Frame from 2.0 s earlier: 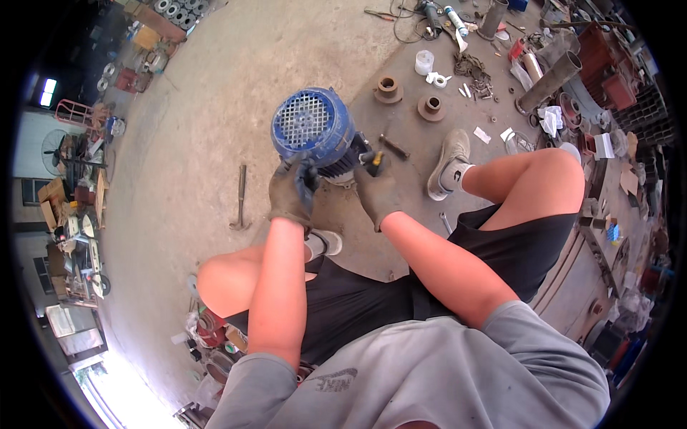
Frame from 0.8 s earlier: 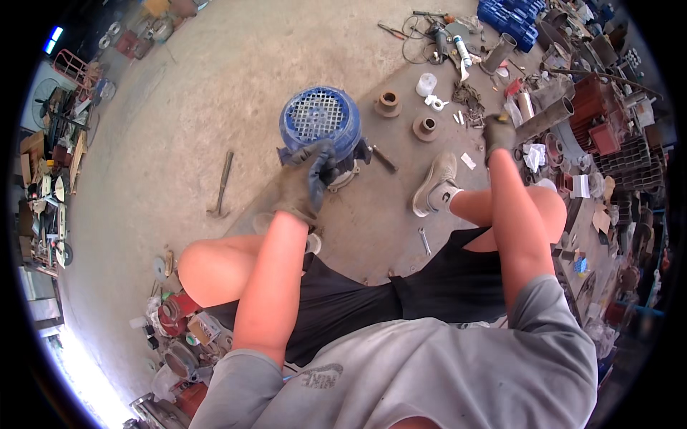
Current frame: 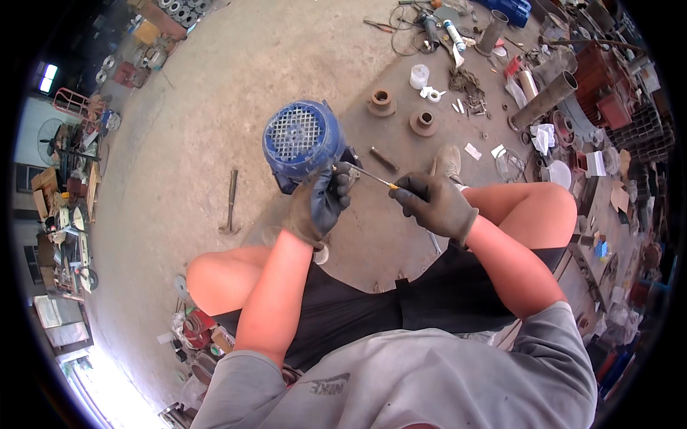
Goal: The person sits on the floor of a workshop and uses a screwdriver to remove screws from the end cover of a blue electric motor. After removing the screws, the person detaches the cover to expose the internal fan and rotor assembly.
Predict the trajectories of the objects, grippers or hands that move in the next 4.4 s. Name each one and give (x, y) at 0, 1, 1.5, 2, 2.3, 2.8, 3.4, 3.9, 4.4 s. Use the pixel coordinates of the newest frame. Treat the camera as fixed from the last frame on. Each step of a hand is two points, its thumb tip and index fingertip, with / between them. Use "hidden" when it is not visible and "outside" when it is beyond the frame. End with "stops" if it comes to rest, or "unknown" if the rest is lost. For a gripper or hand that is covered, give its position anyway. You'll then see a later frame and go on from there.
yellow and black screwdriver: (392, 187) (378, 193) (373, 187) (372, 180) (374, 176) (371, 179) (371, 182) (366, 188) (366, 190)
left hand: (326, 164)/(344, 167) (333, 164)/(345, 165) (340, 164)/(353, 160) (341, 163)/(348, 157) (343, 161)/(350, 156) (350, 168)/(358, 161) (348, 166)/(353, 160) (345, 169)/(349, 164) (293, 145)/(328, 155)
right hand: (398, 195)/(399, 200) (385, 200)/(383, 206) (378, 193)/(379, 199) (379, 184)/(380, 183) (381, 181)/(382, 178) (374, 183)/(373, 186) (389, 191)/(387, 191) (380, 198)/(377, 194) (381, 200)/(376, 196)

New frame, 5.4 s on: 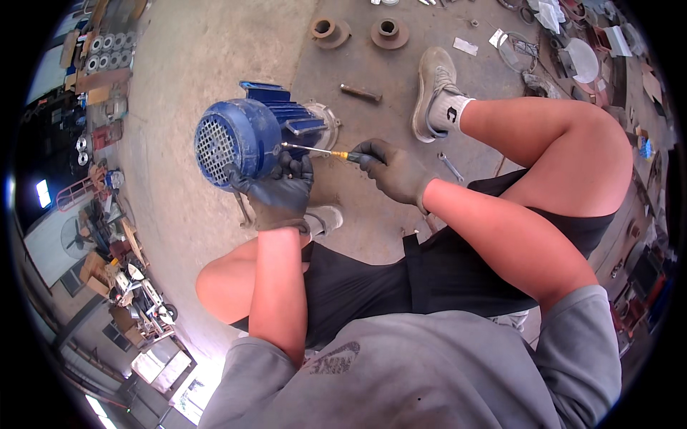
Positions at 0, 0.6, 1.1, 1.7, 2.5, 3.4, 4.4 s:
yellow and black screwdriver: (341, 154) (339, 155) (339, 155) (344, 150) (348, 141) (350, 143) (345, 156)
left hand: (229, 166)/(278, 149) (229, 163)/(281, 148) (231, 163)/(286, 148) (317, 136)/(322, 134) (316, 124)/(327, 129) (320, 126)/(331, 138) (316, 131)/(329, 144)
right hand: (362, 160)/(357, 156) (358, 160)/(354, 154) (360, 160)/(358, 155) (373, 145)/(368, 145) (380, 140)/(378, 143) (376, 143)/(374, 139) (361, 162)/(359, 159)

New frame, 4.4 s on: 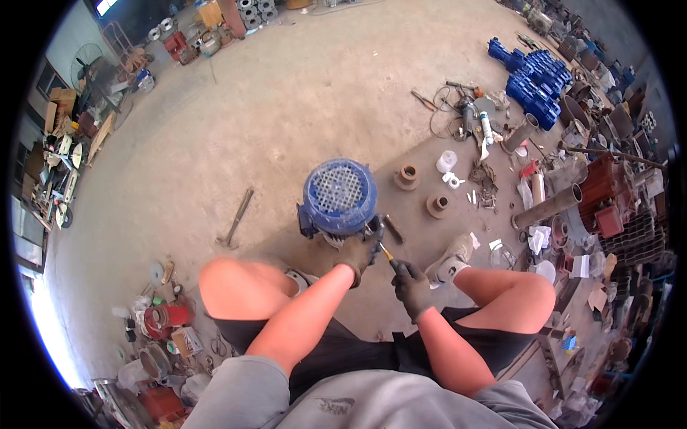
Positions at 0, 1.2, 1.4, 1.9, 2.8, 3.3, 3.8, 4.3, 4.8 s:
blue electric motor: (339, 199) (332, 211) (348, 206) (364, 204) stops
yellow and black screwdriver: (389, 256) (394, 170) (386, 141) (420, 170) (409, 313) (405, 310) (401, 304) (403, 295) (409, 297)
left hand: (382, 230)/(377, 243) (302, 212)/(303, 212) (322, 243)/(318, 243) (363, 276)/(370, 272) (364, 263)/(370, 277) (359, 264)/(358, 270) (360, 257)/(361, 261) (363, 252)/(369, 249) (357, 248)/(368, 258)
right hand: (399, 265)/(392, 264) (389, 184)/(392, 183) (384, 151)/(388, 144) (425, 184)/(421, 183) (425, 327)/(414, 321) (421, 325)/(412, 317) (413, 320)/(411, 307) (416, 312)/(409, 301) (418, 316)/(420, 300)

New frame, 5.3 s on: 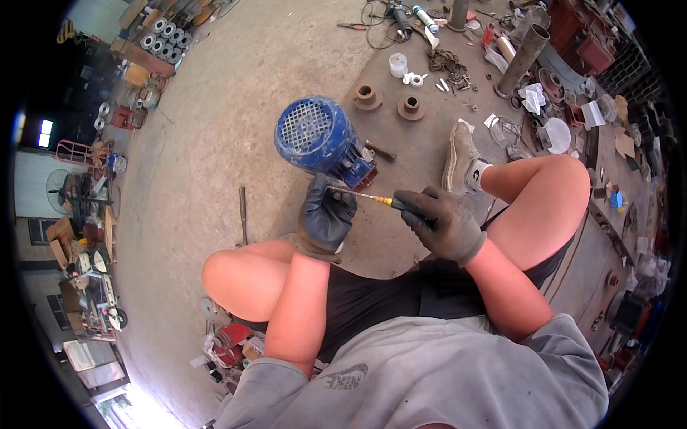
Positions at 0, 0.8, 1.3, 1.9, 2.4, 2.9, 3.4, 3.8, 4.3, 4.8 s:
yellow and black screwdriver: (384, 201) (378, 203) (377, 201) (370, 207) (393, 177) (388, 183) (379, 188) stops
left hand: (315, 177)/(327, 179) (317, 172)/(327, 177) (310, 173)/(321, 169) (307, 172)/(324, 165) (330, 161)/(278, 160) (334, 155)/(275, 150) (337, 154)/(277, 147) (336, 154)/(274, 150) (336, 151)/(279, 146) (338, 151)/(281, 144)
right hand: (410, 218)/(402, 195) (396, 215)/(392, 206) (396, 214)/(390, 202) (389, 216)/(377, 217) (403, 188)/(397, 185) (397, 192)/(395, 191) (390, 196)/(387, 194) (389, 195)/(386, 192) stops

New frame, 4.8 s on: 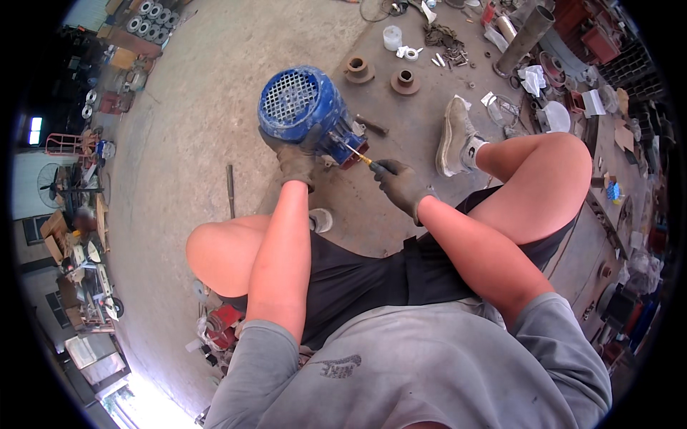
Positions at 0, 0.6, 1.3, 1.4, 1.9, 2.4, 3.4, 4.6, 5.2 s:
left hand: (325, 124)/(265, 119) (325, 124)/(264, 121) (326, 127)/(264, 121) (325, 125)/(267, 121) (324, 124)/(268, 121) (324, 124)/(270, 117) (327, 133)/(335, 136) (286, 111)/(327, 127) (289, 110)/(327, 125)
right hand: (377, 168)/(375, 166) (375, 171)/(375, 166) (366, 170)/(364, 173) (366, 171)/(370, 168) (369, 168)/(370, 168) (363, 169)/(367, 172) (365, 172)/(366, 169) stops

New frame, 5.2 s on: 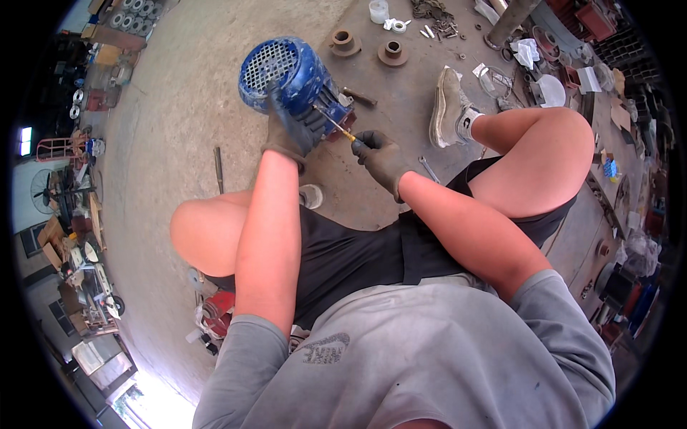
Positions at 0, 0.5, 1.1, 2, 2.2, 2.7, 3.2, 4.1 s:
right hand: (355, 144)/(356, 140) (353, 142)/(355, 138) (352, 139)/(353, 137) (354, 138)/(354, 136) (355, 137)/(356, 133) (350, 131)/(350, 137) (351, 131)/(351, 136) (348, 132)/(342, 142)

